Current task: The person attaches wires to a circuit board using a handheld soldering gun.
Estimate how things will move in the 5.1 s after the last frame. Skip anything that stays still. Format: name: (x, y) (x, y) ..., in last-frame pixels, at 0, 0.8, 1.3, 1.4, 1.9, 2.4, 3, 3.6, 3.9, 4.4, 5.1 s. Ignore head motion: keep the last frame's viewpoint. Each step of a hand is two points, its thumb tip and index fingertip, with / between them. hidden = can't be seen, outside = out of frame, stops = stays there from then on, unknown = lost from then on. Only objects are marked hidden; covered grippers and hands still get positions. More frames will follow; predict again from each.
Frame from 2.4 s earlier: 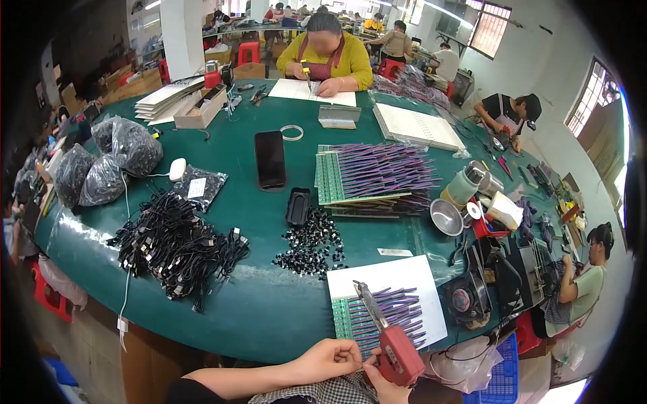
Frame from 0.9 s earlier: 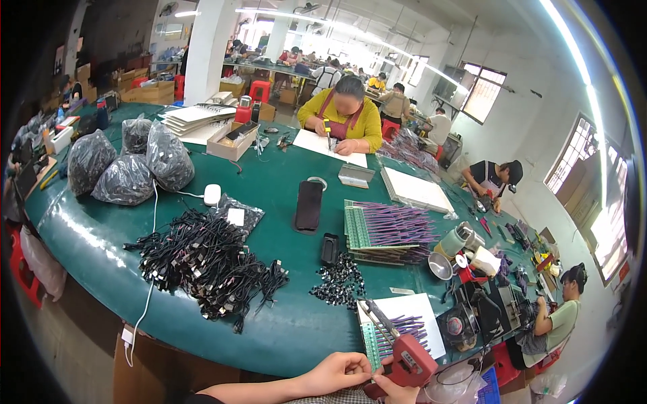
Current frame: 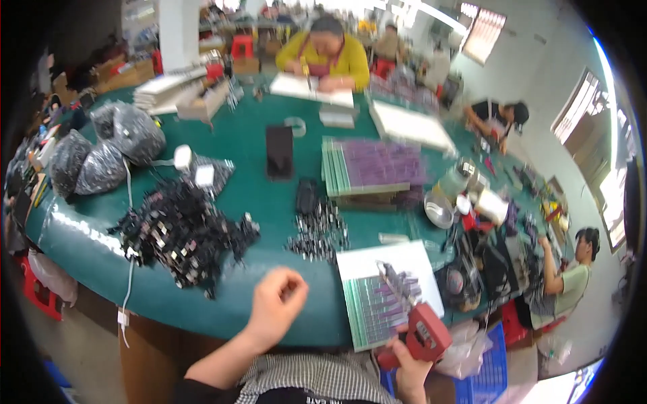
red soldering gun: (420, 323) (406, 333) (399, 339) (398, 339) (403, 337) (404, 339) (405, 338) (398, 341) (396, 344) (415, 334) (417, 334)
black USB cable: (286, 294) (302, 289) (303, 288) (303, 289) (303, 288) (302, 286) (302, 276) (306, 273) (307, 272) (305, 277) (311, 274)
left hand: (305, 289)/(300, 286) (343, 289)/(340, 286) (342, 291)/(341, 287) (341, 291)/(340, 287) (341, 290)/(340, 286) (342, 290)/(341, 285) (342, 290)/(342, 287) (339, 294)/(340, 288) (341, 293)/(341, 288) (348, 294)/(344, 290) (260, 261)/(256, 251)
right hand: (393, 342)/(406, 323) (391, 349)/(393, 335) (379, 357)/(384, 342) (380, 355)/(382, 345) (387, 351)/(389, 335) (386, 354)/(393, 336) (389, 357)/(392, 338) (385, 356)/(384, 344) (384, 358)/(381, 348) (408, 346)/(402, 341) (408, 345)/(402, 338)

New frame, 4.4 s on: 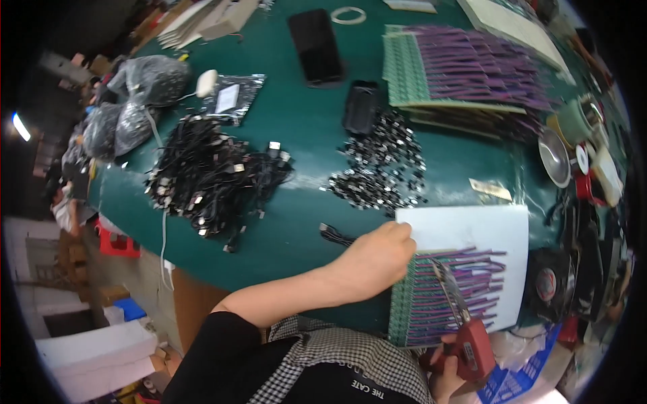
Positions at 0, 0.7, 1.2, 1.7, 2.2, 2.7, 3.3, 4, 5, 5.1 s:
red soldering gun: (470, 338) (473, 338) (473, 342) (474, 337) (458, 329) (472, 333) (454, 343) stops
black USB cable: hidden (287, 190) (289, 193) (386, 318) (398, 340) (365, 301) (330, 259) (385, 250) (389, 254) (390, 254)
black USB cable: hidden (294, 208) (293, 214) (291, 221) stops
black USB cable: hidden (298, 187) (287, 178) (299, 200) stops
left hand: (404, 263)/(400, 257) (292, 201)/(289, 187) (311, 230)/(312, 224) (392, 313)/(396, 312) (409, 343)/(407, 339) (392, 300)/(390, 294) (390, 262)/(393, 254) (392, 256)/(389, 249) stops
right hand: (452, 357)/(453, 336) (454, 353)/(456, 331) (452, 358)/(463, 335) (429, 356)/(449, 332) (415, 342)/(436, 325) (423, 346)/(444, 327) (418, 359)/(442, 331) stops

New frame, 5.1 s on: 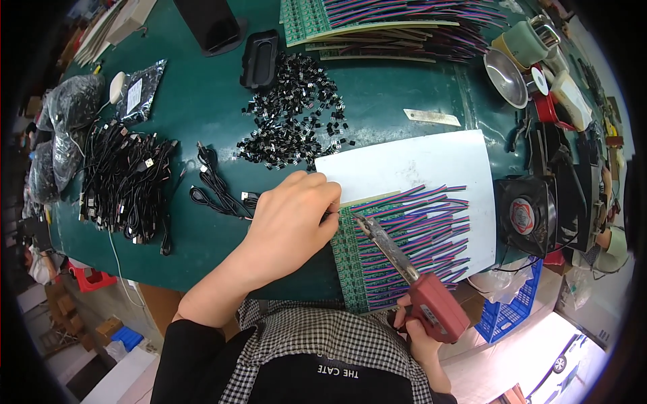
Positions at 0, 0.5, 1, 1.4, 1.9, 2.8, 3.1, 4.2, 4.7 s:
black USB cable: (327, 214) (305, 204) (261, 232) (260, 234) (260, 234) (257, 234) (257, 233) (272, 238) (272, 238)
black USB cable: (211, 202) (211, 202) (211, 202) (211, 202) (211, 202) (211, 202) (211, 202) (228, 213) (227, 213)
left hand: (328, 215)/(324, 211) (323, 208)/(318, 200) (334, 227)/(330, 219) (331, 227)/(326, 221) (332, 227)/(327, 221) (335, 229)/(334, 223) (333, 230)/(332, 224) (238, 219)/(240, 205) (258, 216)/(256, 209)
right hand: (395, 324)/(411, 286) (408, 323)/(412, 289) (396, 323)/(413, 286) (400, 321)/(402, 292) (392, 321)/(401, 290) (396, 326)/(411, 287) (398, 325)/(405, 295) (420, 325)/(422, 291) (415, 326)/(422, 296)

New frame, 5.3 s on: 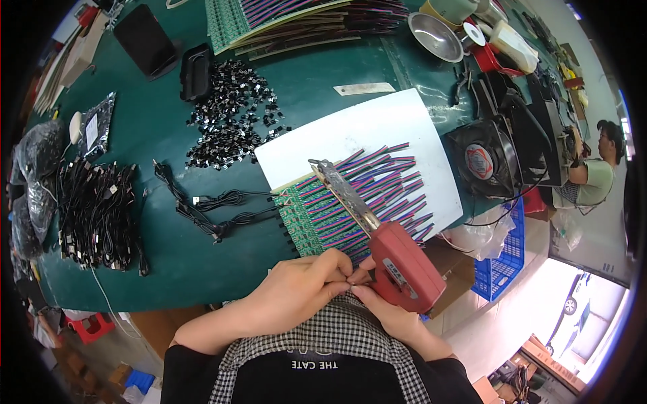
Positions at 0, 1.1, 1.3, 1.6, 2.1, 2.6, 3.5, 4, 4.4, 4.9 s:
red soldering gun: (394, 252) (395, 269) (395, 270) (392, 271) (400, 270) (398, 273) (413, 268) stops
black USB cable: (339, 281) (279, 219) (279, 219) (281, 218) (280, 220) (287, 220) (233, 244) (244, 233) stops
left hand: (342, 286)/(340, 271) (286, 214)/(281, 211) (287, 214)/(280, 212) (286, 214)/(281, 212) (286, 214)/(280, 211) (289, 222)/(286, 216) (289, 222)/(288, 216) (216, 243)/(214, 229) (230, 232)/(226, 223) (226, 232)/(224, 227)
right hand: (352, 291)/(359, 258) (374, 295)/(375, 269) (369, 300)/(377, 261) (366, 304)/(376, 261) (374, 300)/(381, 260) (378, 304)/(381, 263) (395, 303)/(394, 267) (399, 300)/(396, 266) (400, 298)/(394, 265) (395, 304)/(395, 267)

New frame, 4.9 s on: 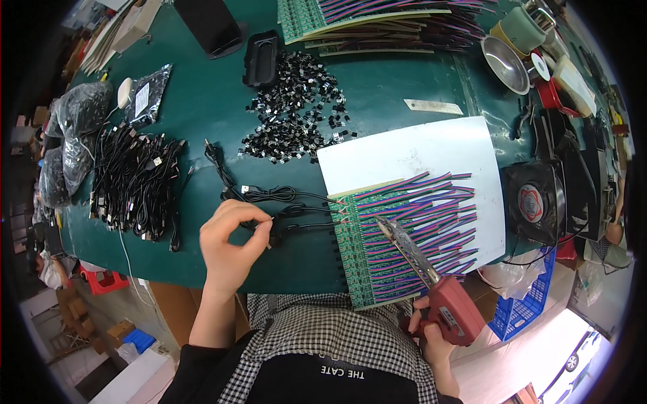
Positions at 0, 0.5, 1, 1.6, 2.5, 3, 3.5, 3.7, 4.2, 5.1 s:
red soldering gun: (447, 298) (433, 303) (428, 304) (426, 304) (428, 305) (425, 304) (433, 305) stops
left hand: (271, 227)/(270, 222) (337, 235)/(335, 233) (337, 231)/(334, 228) (337, 230)/(334, 229) (339, 230)/(330, 232) (339, 229)/(330, 231) (339, 229)/(329, 232) (340, 229)/(332, 231) (339, 230)/(331, 230) (341, 236)/(337, 230)
right hand: (422, 331)/(430, 293) (403, 331)/(420, 284) (398, 331)/(414, 291) (396, 333)/(412, 294) (397, 334)/(414, 292) (395, 333)/(413, 292) (402, 333)/(415, 297) (405, 332)/(419, 292) (411, 333)/(421, 290) (406, 336)/(417, 292)

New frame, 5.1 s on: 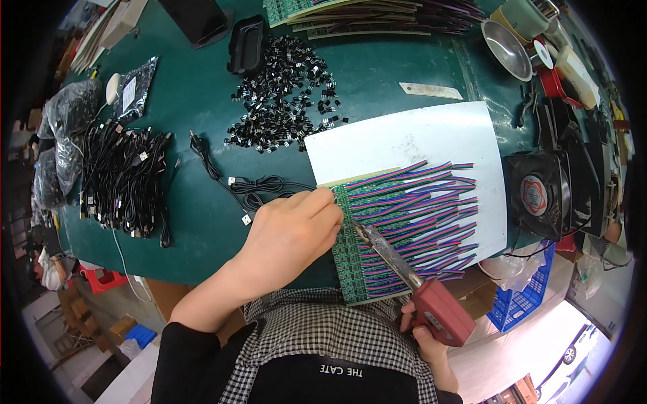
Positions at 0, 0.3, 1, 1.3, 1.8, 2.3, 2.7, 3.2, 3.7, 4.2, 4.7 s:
red soldering gun: (433, 301) (429, 301) (435, 301) (438, 300) (441, 296) (443, 295) (433, 297) (424, 297) (458, 314) (524, 278) (551, 291)
left hand: (333, 228)/(328, 222) (330, 228)/(330, 222) (329, 228)/(329, 223) (329, 231)/(331, 223) (316, 211)/(316, 195) (321, 220)/(329, 212) (319, 225)/(328, 217) (317, 228)/(324, 219) (319, 229)/(331, 217) (313, 227)/(325, 211) (244, 215)/(240, 196)
right hand: (402, 332)/(415, 286) (394, 333)/(413, 291) (415, 332)/(415, 290) (418, 330)/(417, 289) (412, 329)/(427, 281) (415, 331)/(430, 280) (404, 328)/(416, 281) (389, 325)/(409, 286) (430, 340)/(434, 297) (531, 292)/(532, 272) (531, 286)/(550, 288)

